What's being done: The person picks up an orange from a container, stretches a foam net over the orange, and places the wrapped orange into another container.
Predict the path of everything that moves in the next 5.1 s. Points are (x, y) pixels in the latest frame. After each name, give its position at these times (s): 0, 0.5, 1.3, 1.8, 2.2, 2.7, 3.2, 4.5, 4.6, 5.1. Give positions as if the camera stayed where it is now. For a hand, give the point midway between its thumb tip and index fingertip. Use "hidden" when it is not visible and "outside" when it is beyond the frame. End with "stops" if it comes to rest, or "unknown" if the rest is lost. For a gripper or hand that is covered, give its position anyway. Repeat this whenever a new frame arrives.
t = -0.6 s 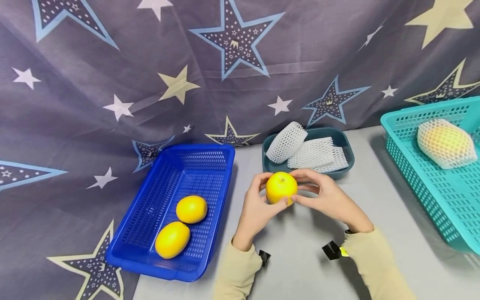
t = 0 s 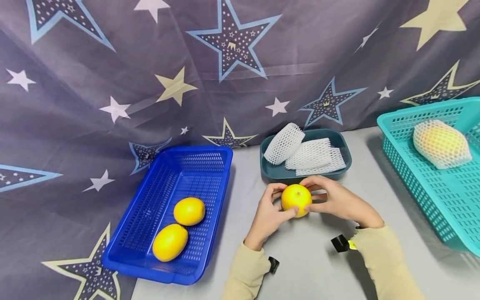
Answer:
white foam net sleeve: (284, 143) (284, 143) (284, 143) (284, 143) (284, 143) (282, 143) (285, 150) (289, 161) (290, 164) (289, 175)
right hand: (294, 196) (291, 198) (291, 199) (292, 194) (290, 168) (289, 139) (289, 144) (302, 160) (303, 163) (305, 172)

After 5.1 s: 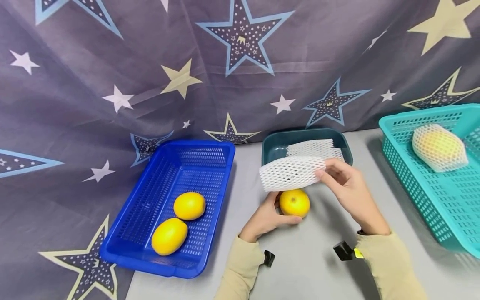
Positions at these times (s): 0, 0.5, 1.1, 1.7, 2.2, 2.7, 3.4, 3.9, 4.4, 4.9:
white foam net sleeve: (293, 173) (291, 181) (288, 194) (304, 196) (298, 191) (297, 194) (297, 199) stops
left hand: (289, 196) (290, 195) (273, 179) (269, 182) (270, 184) (273, 189) (273, 194) (272, 197) (271, 198) (271, 202)
right hand: (309, 170) (307, 173) (295, 180) (291, 184) (300, 180) (301, 187) (303, 192) (302, 196) stops

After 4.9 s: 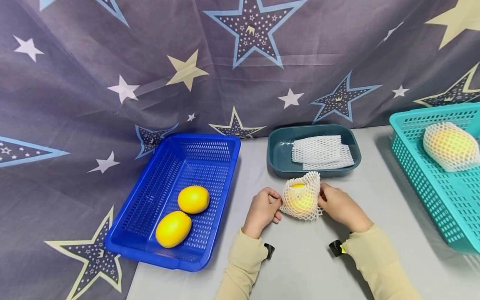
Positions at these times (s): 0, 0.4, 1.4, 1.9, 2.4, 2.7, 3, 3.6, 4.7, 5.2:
orange: (301, 200) (301, 199) (301, 198) (300, 196) (300, 186) (301, 185) (302, 184) (305, 184) (359, 169) (388, 163)
white foam net sleeve: (301, 198) (301, 197) (301, 198) (300, 196) (300, 185) (302, 185) (302, 184) (305, 184) (359, 168) (387, 163)
left hand: (275, 198) (277, 196) (289, 200) (290, 198) (287, 186) (288, 185) (288, 185) (290, 185) (338, 171) (365, 167)
right hand: (310, 196) (313, 192) (303, 197) (302, 195) (305, 181) (304, 180) (303, 177) (301, 178) (345, 165) (373, 160)

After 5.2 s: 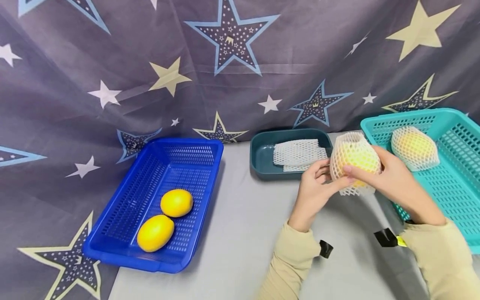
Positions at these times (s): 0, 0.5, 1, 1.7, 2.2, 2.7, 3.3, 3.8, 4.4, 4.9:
orange: (355, 164) (369, 167) (401, 148) (412, 135) (397, 140) (393, 143) (390, 144) (386, 148) (390, 152) (390, 152)
white foam net sleeve: (355, 163) (368, 166) (400, 147) (410, 133) (397, 139) (392, 142) (390, 142) (386, 146) (390, 151) (390, 151)
left hand: (336, 168) (351, 174) (376, 190) (398, 200) (401, 201) (400, 201) (400, 202) (399, 201) (389, 195) (337, 182)
right hand: (343, 161) (356, 165) (388, 146) (404, 134) (390, 136) (387, 142) (392, 141) (383, 140) (381, 136) (340, 148)

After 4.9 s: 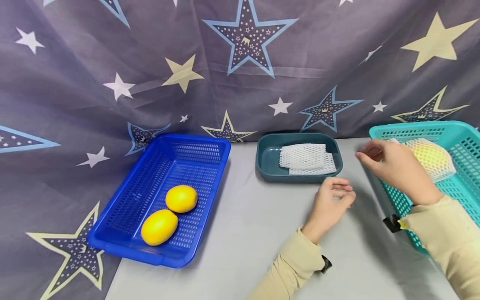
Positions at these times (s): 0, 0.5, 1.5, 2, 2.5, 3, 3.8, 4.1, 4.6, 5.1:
orange: (181, 198) (181, 198) (181, 198) (181, 198) (181, 198) (184, 198) (186, 199) (186, 199) (185, 197) (179, 185)
left hand: (345, 188) (304, 185) (268, 172) (244, 152) (204, 159) (174, 188) (178, 194) (180, 193) (180, 193) (175, 179)
right hand: (350, 154) (316, 171) (277, 189) (244, 194) (216, 200) (204, 205) stops

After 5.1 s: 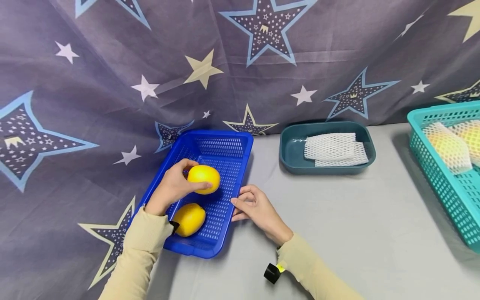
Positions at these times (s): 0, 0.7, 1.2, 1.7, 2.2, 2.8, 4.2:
orange: (203, 179) (232, 181) (254, 186) (264, 179) (284, 186) (306, 192) (315, 198)
left hand: (200, 174) (229, 178) (252, 184) (257, 178) (278, 184) (299, 190) (309, 194)
right hand: (228, 196) (246, 175) (246, 179) (259, 175) (278, 178) (298, 187) (321, 182)

